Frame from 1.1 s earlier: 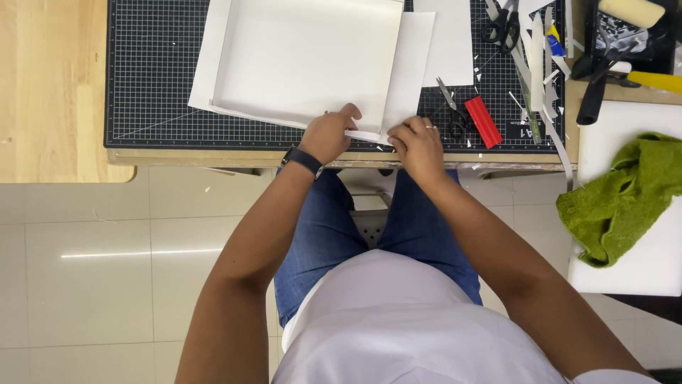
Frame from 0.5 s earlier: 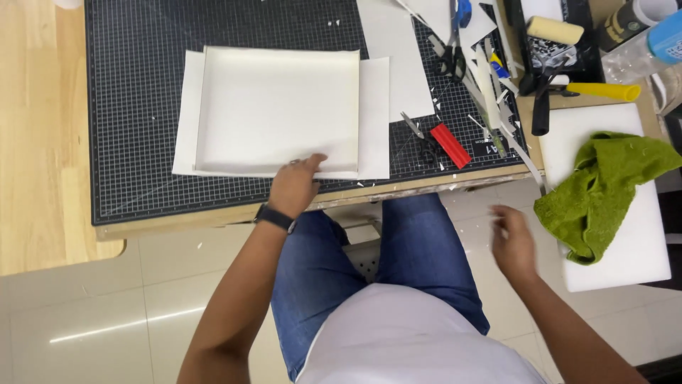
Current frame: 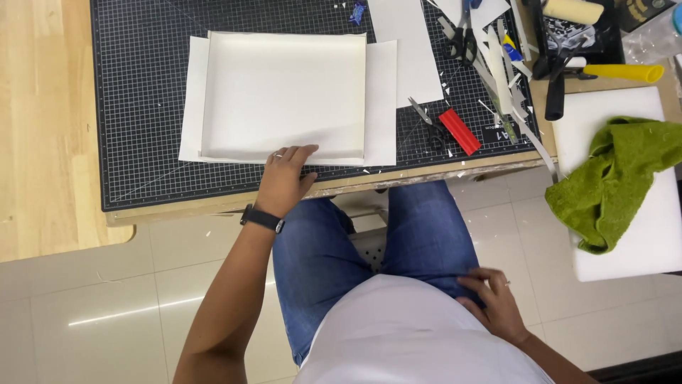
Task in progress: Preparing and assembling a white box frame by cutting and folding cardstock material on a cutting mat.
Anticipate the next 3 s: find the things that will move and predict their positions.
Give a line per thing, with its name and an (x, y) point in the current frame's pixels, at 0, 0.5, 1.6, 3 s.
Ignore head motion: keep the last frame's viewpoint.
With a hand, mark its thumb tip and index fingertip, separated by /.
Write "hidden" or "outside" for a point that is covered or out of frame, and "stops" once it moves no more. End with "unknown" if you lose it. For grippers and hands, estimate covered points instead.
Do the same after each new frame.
left hand: (313, 174)/(316, 149) (290, 185)/(289, 178) (365, 215)/(382, 200) (265, 173)/(282, 179)
right hand: (460, 300)/(460, 279) (457, 301)/(453, 283) (375, 192)/(347, 183) (349, 25)/(347, 15)

